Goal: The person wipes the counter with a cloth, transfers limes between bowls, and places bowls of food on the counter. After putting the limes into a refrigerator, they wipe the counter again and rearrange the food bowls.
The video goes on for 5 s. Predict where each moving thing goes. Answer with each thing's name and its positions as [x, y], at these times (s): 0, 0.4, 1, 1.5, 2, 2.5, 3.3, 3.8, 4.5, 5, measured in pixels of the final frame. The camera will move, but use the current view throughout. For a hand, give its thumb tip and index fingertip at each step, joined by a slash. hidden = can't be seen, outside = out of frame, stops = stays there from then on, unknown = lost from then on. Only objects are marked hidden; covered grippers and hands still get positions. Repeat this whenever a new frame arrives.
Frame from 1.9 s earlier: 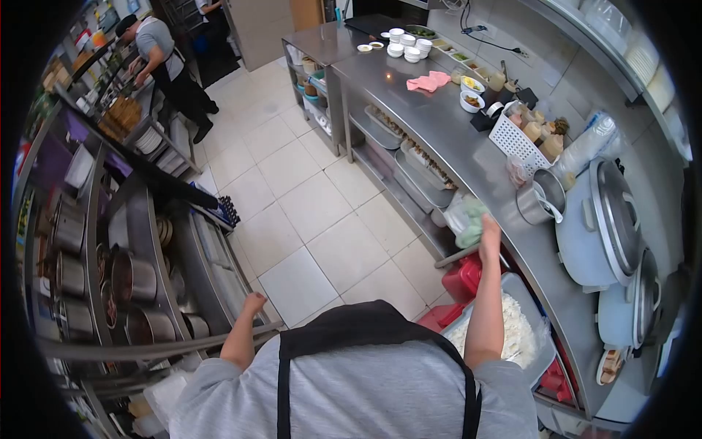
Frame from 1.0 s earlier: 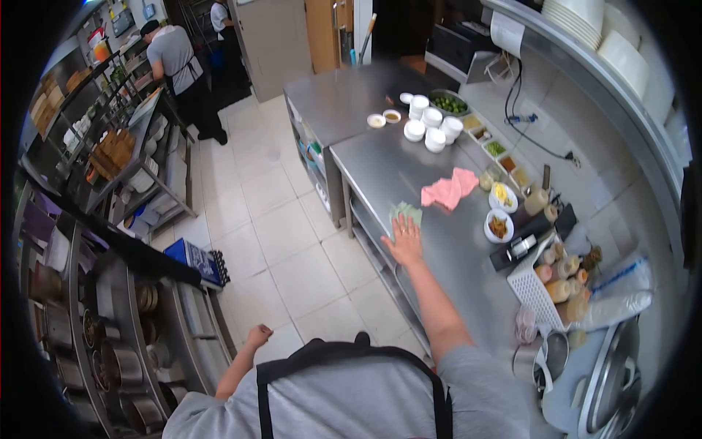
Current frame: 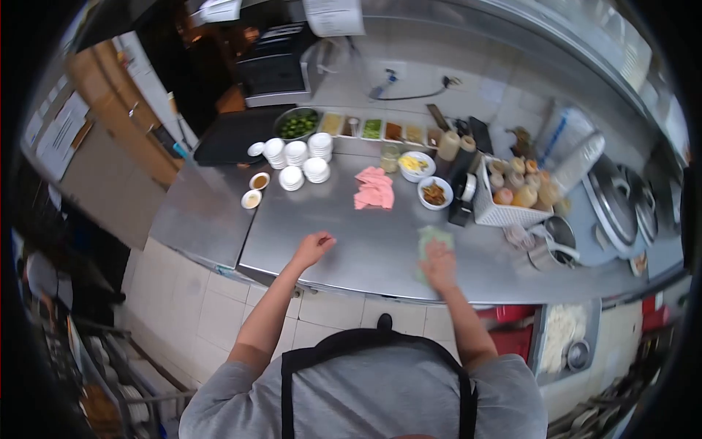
green cloth: [434, 247] [484, 264] [564, 278] stops
pink cloth: [374, 189] [374, 189] [377, 178] [375, 238] [377, 213] [376, 215] [359, 245] [354, 238] [354, 170] [382, 237]
left hand: [333, 239]/[331, 238] [384, 211]/[385, 198] [373, 171]/[373, 170] [361, 218]/[356, 208] [332, 211]/[348, 199] [319, 189]/[322, 173] [337, 229]/[339, 230] [345, 212]/[344, 200] [373, 178]/[369, 162] [388, 244]/[386, 223]
right hand: [423, 261]/[430, 241] [482, 274]/[482, 263] [589, 252]/[595, 251] [393, 232]/[396, 224] [421, 211]/[416, 198] [433, 224]/[436, 210] [380, 232]/[379, 231] [431, 241]/[431, 237] [455, 278]/[458, 275] [394, 247]/[387, 246]

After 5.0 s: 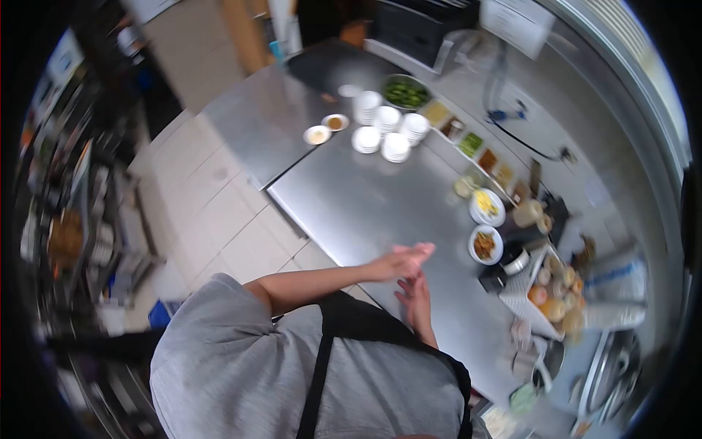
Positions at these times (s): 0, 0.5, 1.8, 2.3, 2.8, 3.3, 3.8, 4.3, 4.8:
pink cloth: [415, 257] [440, 214] [426, 204] stops
steel pot of limes: hidden hidden outside outside outside outside [222, 405] [330, 340] [430, 302]
left hand: [415, 270]/[427, 249] [303, 321]/[297, 313] outside outside outside outside [222, 419]/[218, 416] [291, 346]/[293, 338] [400, 288]/[398, 284]
right hand: [418, 275]/[412, 268] [433, 202]/[428, 205] [378, 332]/[378, 327] [260, 345]/[260, 338] [306, 370]/[307, 362] [260, 395]/[260, 388] [266, 405]/[263, 393] [365, 390]/[375, 372] [400, 419]/[412, 415]

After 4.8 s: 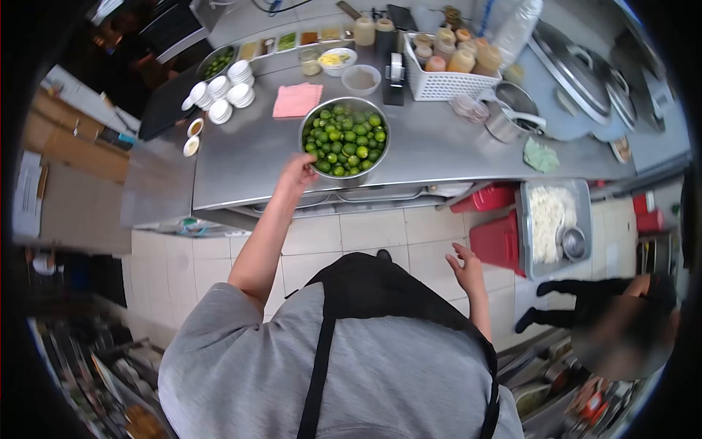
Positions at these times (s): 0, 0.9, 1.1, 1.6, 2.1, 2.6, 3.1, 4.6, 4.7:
steel mixing bowl: hidden hidden outside outside outside outside outside [258, 336] [247, 322]
left hand: [315, 154]/[312, 156] [451, 168]/[456, 145] [517, 323]/[528, 316] outside outside outside outside [257, 370]/[259, 374] [241, 354]/[243, 358]
right hand: [447, 254]/[454, 242] [464, 419]/[473, 417] outside outside [375, 406]/[368, 406] [406, 392]/[400, 387] [414, 384]/[408, 379] [270, 313]/[273, 318] [256, 301]/[260, 305]

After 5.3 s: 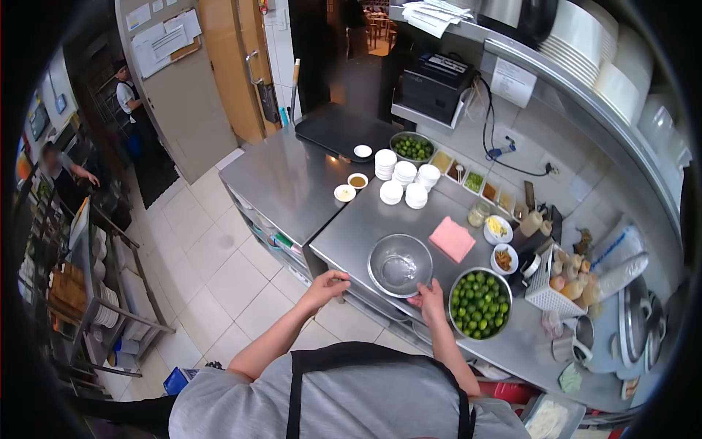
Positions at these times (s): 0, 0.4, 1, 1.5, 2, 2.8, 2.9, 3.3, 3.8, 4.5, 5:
steel mixing bowl: [399, 266] [390, 249] [388, 240] [395, 241] [395, 233] [398, 216] stops
steel pot of limes: [411, 147] [411, 147] [410, 147] [407, 141] [378, 115] [426, 192] [429, 193] [436, 199] [423, 209] [461, 210] [471, 211]
left hand: [348, 281]/[347, 275] [355, 218]/[354, 220] [398, 138]/[395, 141] [395, 138]/[392, 135] [359, 116]/[355, 111] [401, 193]/[400, 186] [401, 193]/[398, 191] [399, 231]/[386, 194] [404, 245]/[396, 201] [410, 254]/[416, 241] [413, 270]/[422, 272]
right hand: [419, 281]/[423, 275] [409, 262]/[416, 260] [405, 255]/[411, 252] [408, 254]/[415, 253] [409, 251]/[417, 248] [430, 219]/[435, 209] [433, 220]/[446, 208] [438, 227]/[468, 215] [430, 233]/[458, 221] [455, 232]/[472, 227] [465, 236]/[484, 230]

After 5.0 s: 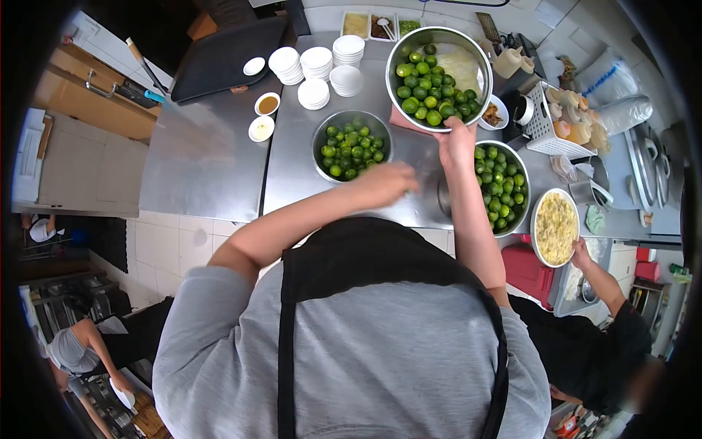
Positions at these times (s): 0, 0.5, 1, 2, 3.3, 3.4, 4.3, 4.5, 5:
steel pot of limes: [497, 188] [497, 188] [497, 188] [497, 188] [491, 188] [491, 188] [486, 130] [476, 129] [466, 132]
steel mixing bowl: [352, 147] [352, 147] [352, 147] [348, 152] [314, 156] stops
steel pot of limes: [439, 80] [367, 100] [367, 99] [436, 98] [413, 183] stops
left hand: [398, 189]/[410, 186] [360, 169]/[322, 115] [365, 170]/[333, 116] [320, 145]/[308, 126] [341, 119]/[339, 110] [368, 114]/[368, 103] [436, 90]/[433, 83] [428, 86]/[435, 84] [415, 91]/[423, 86]
right hand: [446, 117]/[466, 97] [398, 128]/[431, 97] [403, 125]/[434, 94] [432, 129]/[429, 119] [484, 219]/[475, 212] [478, 221]/[472, 208] [481, 181]/[501, 162] [472, 178]/[494, 162] [462, 175]/[502, 173]

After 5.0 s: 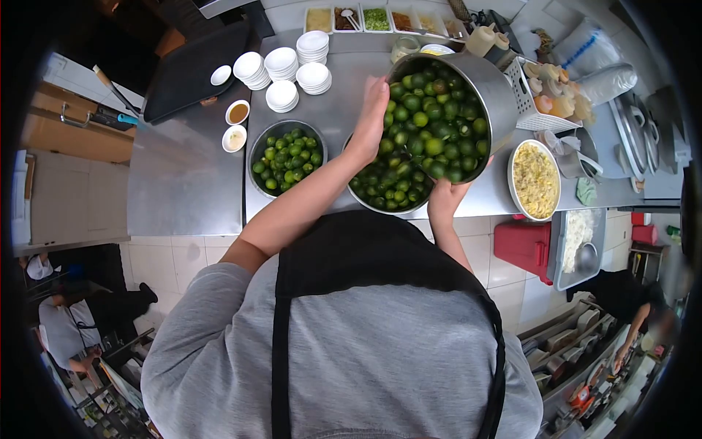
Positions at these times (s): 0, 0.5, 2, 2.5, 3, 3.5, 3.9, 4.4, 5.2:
steel pot of limes: [441, 119] [439, 118] [443, 104] [473, 110] [467, 113] [461, 114] [436, 122] stops
steel mixing bowl: [287, 158] [287, 158] [287, 158] [287, 158] [287, 158] [287, 158] [285, 159] [283, 160] [306, 161]
steel pot of limes: [389, 179] [389, 179] [389, 179] [389, 179] [387, 168] [383, 177] [296, 164] [152, 172] [221, 35]
left hand: [381, 82]/[391, 75] [385, 88]/[387, 77] [400, 116]/[381, 85] [403, 158]/[403, 134] [347, 178]/[339, 165] [344, 195]/[340, 187] [257, 213]/[259, 192] [142, 212]/[139, 202] [205, 45]/[200, 46]
right hand: [442, 164]/[484, 157] [441, 170]/[483, 155] [450, 155]/[483, 134] [473, 153]/[480, 135] [473, 158]/[470, 138] [472, 153]/[465, 138] [451, 159]/[440, 149] [319, 167]/[323, 165] [337, 181]/[350, 172]

